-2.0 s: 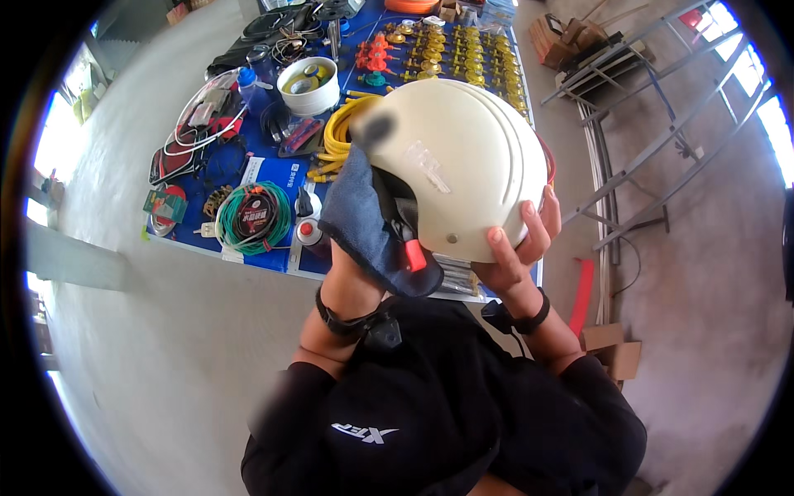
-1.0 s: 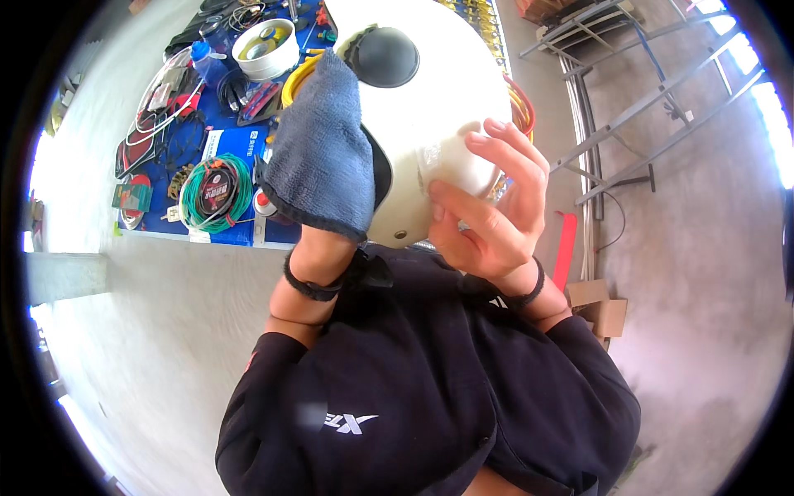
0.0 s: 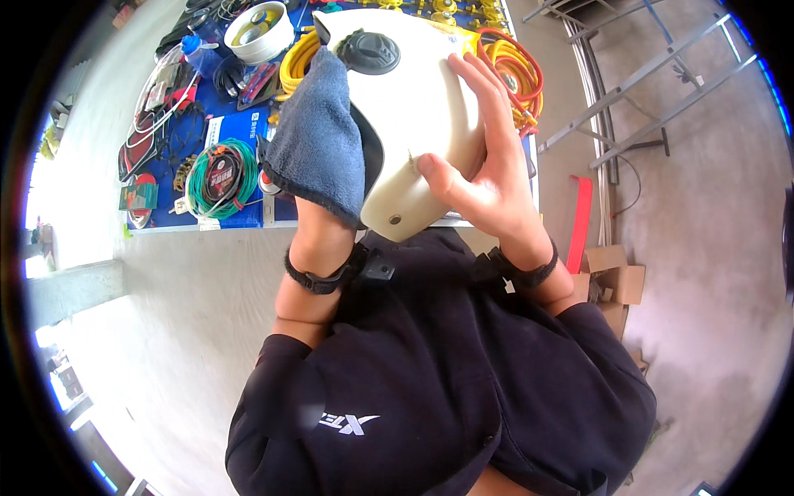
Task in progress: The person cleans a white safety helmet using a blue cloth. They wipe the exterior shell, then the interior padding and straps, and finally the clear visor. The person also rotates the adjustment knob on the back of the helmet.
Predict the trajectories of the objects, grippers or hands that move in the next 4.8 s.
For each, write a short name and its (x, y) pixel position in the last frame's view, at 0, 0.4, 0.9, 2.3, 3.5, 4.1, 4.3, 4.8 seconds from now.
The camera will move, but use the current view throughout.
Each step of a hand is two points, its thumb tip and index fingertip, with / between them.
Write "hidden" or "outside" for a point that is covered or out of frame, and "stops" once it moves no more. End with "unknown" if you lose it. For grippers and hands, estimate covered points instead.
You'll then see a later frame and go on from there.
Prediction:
white safety helmet: (403, 118) (397, 123) (395, 111) (368, 50) (346, 54) (342, 78) (351, 83) (383, 92)
blue cloth: (316, 143) (321, 148) (330, 133) (324, 143) (306, 147) (289, 135) (296, 136) (309, 121)
left hand: (352, 110)/(338, 77) (347, 112)/(340, 81) (365, 113)/(355, 79) (354, 106)/(317, 75) (337, 113)/(298, 81) (330, 131)/(298, 94) (328, 126)/(296, 92) (352, 102)/(329, 82)
right hand: (425, 167)/(455, 62) (419, 172)/(449, 68) (426, 159)/(448, 75) (436, 119)/(436, 108) (410, 123)/(409, 112) (398, 137)/(401, 118) (406, 139)/(408, 122) (416, 145)/(413, 132)

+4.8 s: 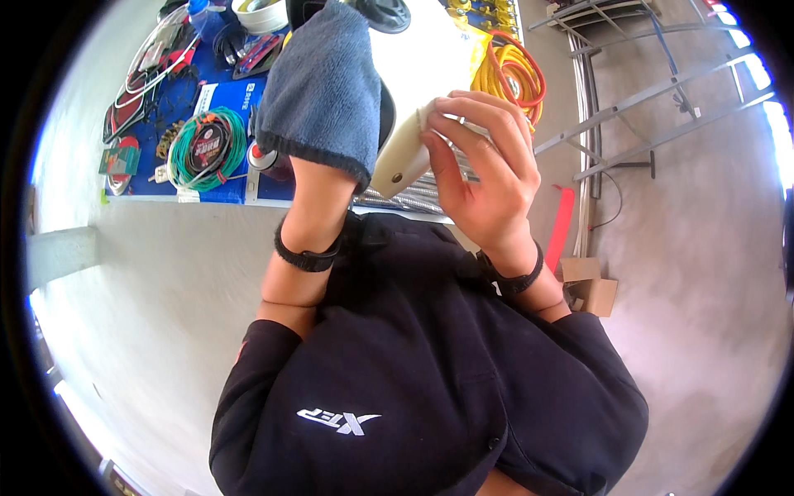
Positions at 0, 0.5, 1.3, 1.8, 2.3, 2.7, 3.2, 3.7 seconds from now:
white safety helmet: (409, 74) (416, 79) (424, 74) (420, 91) (404, 96) (405, 83) (428, 87) (451, 121)
blue cloth: (323, 93) (330, 90) (339, 86) (339, 78) (325, 70) (325, 69) (344, 75) (371, 85)
left hand: (371, 80)/(352, 55) (332, 84)/(320, 57) (345, 61)/(343, 40) (377, 29)/(375, 26) (380, 32)/(391, 33) (382, 33)/(391, 30) (390, 33)/(391, 23) (415, 66)/(409, 42)
right hand: (434, 134)/(437, 120) (433, 125)/(437, 114) (443, 116)/(443, 103) (466, 90)/(472, 84) (453, 75)/(446, 66) (474, 105)/(433, 88) (460, 107)/(459, 79) (481, 111)/(496, 106)

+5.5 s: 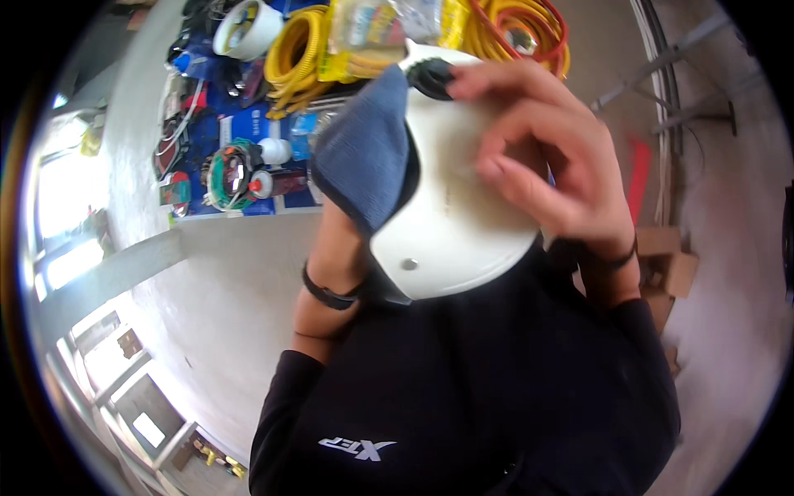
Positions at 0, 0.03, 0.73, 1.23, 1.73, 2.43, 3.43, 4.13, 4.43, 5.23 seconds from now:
white safety helmet: (453, 180) (450, 178) (399, 123) (419, 109) (429, 113) (410, 100) (398, 103) (366, 36) (359, 6) (389, 1)
blue cloth: (363, 149) (365, 156) (328, 166) (324, 176) (337, 208) (283, 206) (247, 166) (306, 151) (372, 146) (394, 142)
left hand: (411, 135)/(410, 97) (409, 135)/(407, 97) (344, 128)/(333, 98) (337, 139)/(322, 93) (348, 172)/(325, 129) (322, 145)/(262, 115) (327, 129)/(297, 93) (317, 73)/(255, 50) (461, 118)/(439, 72) (464, 148)/(464, 125)
right hand: (498, 170)/(499, 165) (496, 176)/(497, 170) (432, 258)/(426, 227) (444, 233)/(443, 221) (533, 86)/(482, 63) (556, 181)/(562, 67) (553, 159)/(489, 80) (463, 112)/(470, 111) (468, 81)/(436, 63) (519, 61)/(483, 36)

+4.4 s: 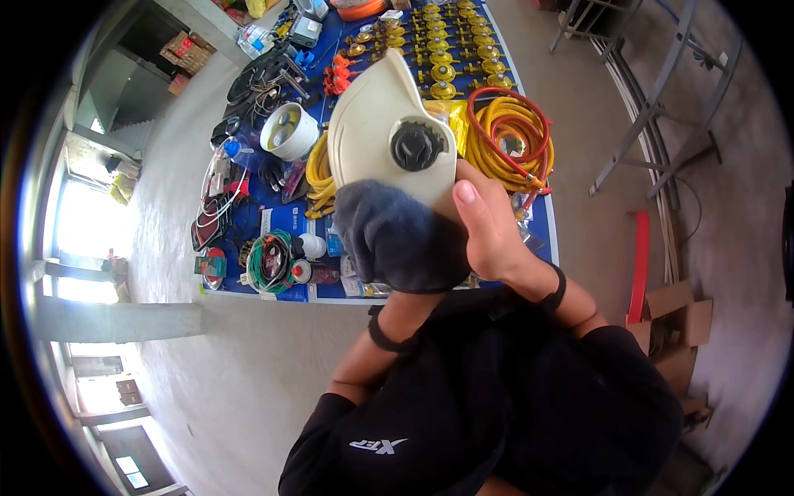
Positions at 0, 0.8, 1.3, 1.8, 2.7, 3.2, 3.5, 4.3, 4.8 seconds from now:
white safety helmet: (391, 143) (406, 134) (533, 127) (565, 146) (381, 221) (376, 237) (382, 249) (396, 273) (391, 290)
blue cloth: (397, 238) (422, 232) (325, 221) (375, 232) hidden hidden hidden hidden hidden
left hand: (460, 215)/(442, 182) (462, 236)/(461, 220) (335, 223)/(310, 194) (388, 236)/(384, 215) (333, 252)/(381, 224) (333, 275)/(371, 249) (340, 262)/(376, 235) (345, 279)/(374, 256) (319, 308)/(338, 290)
right hand: (452, 188)/(437, 178) (487, 169)/(466, 154) (628, 144)/(605, 116) (639, 172)/(624, 151) (425, 317)/(450, 278) (471, 282)/(466, 268) (430, 194)/(383, 181) (423, 161)/(422, 180) (401, 223)/(391, 229)

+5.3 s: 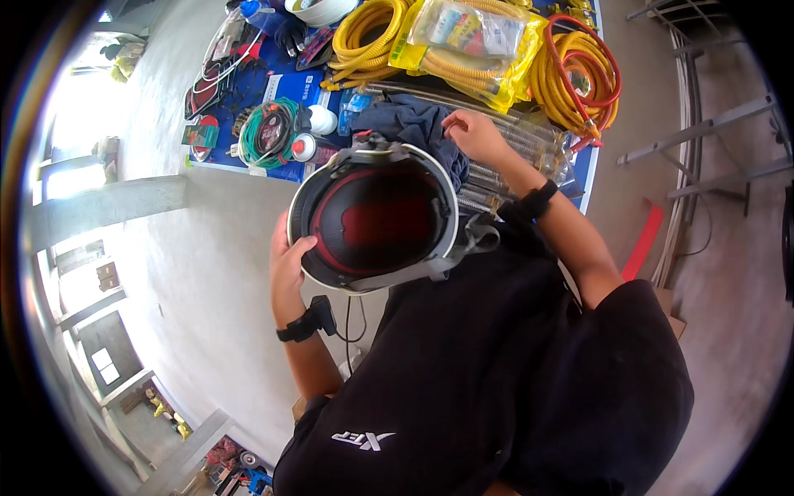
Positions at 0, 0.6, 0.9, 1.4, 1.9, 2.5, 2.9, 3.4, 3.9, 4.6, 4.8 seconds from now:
white safety helmet: (373, 217) (356, 214) (387, 163) (403, 146) (415, 147) (419, 148) (427, 146) (429, 143) (425, 144) (417, 139) (413, 138)
blue cloth: (409, 128) (412, 123) (493, 99) (488, 164) (499, 175) (455, 190) (469, 199) (465, 197) (447, 184) stops
left hand: (313, 240)/(305, 204) (300, 230)/(283, 200) (334, 156)/(321, 128) (391, 96)/(380, 80) (399, 100)/(392, 76) (404, 96)/(404, 77) (418, 96)/(421, 74) (419, 93)/(422, 76) (421, 94)/(423, 75) (376, 117)/(391, 71) (377, 114)/(387, 73)
right hand: (447, 129)/(443, 124) (425, 113)/(439, 103) (479, 111)/(502, 69) (540, 215)/(559, 152) (546, 150)/(557, 97) (434, 122)/(419, 103) (456, 142)/(456, 123) (455, 126)/(449, 113) (441, 121)/(432, 105) (442, 116)/(446, 99) (438, 114)/(444, 98)

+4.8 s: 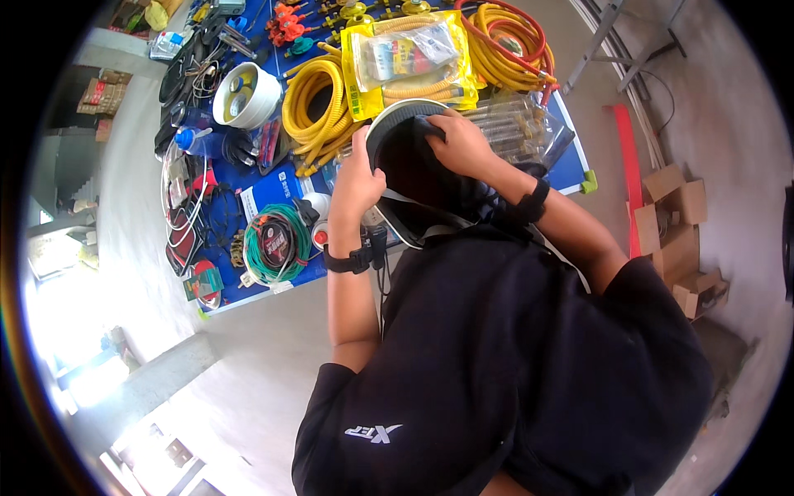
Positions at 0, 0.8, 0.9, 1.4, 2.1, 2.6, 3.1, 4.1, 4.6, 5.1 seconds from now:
white safety helmet: (422, 171) (415, 168) (412, 168) (409, 167) (411, 165) (416, 164) (421, 162) (433, 148) (437, 145) (410, 166)
blue cloth: (474, 196) (502, 181) (492, 218) (462, 199) (451, 190) (458, 219) (456, 222) (443, 199) (458, 182) (571, 147)
left hand: (377, 168)/(365, 126) (370, 169)/(361, 135) (368, 169)/(358, 137) (367, 173)/(355, 135) (371, 172)/(362, 135) (378, 170)/(362, 135) (391, 167)/(369, 122) (410, 181)/(412, 173) (414, 183)/(417, 182) (375, 187)/(363, 136)
right hand: (430, 138)/(425, 122) (439, 208)/(427, 203) (451, 208)/(437, 201) (461, 193)/(442, 181) (448, 182)/(433, 169) (414, 192)/(405, 179) (426, 192)/(423, 183) (411, 175)/(404, 177) (453, 166)/(435, 171) (618, 116)/(595, 97)

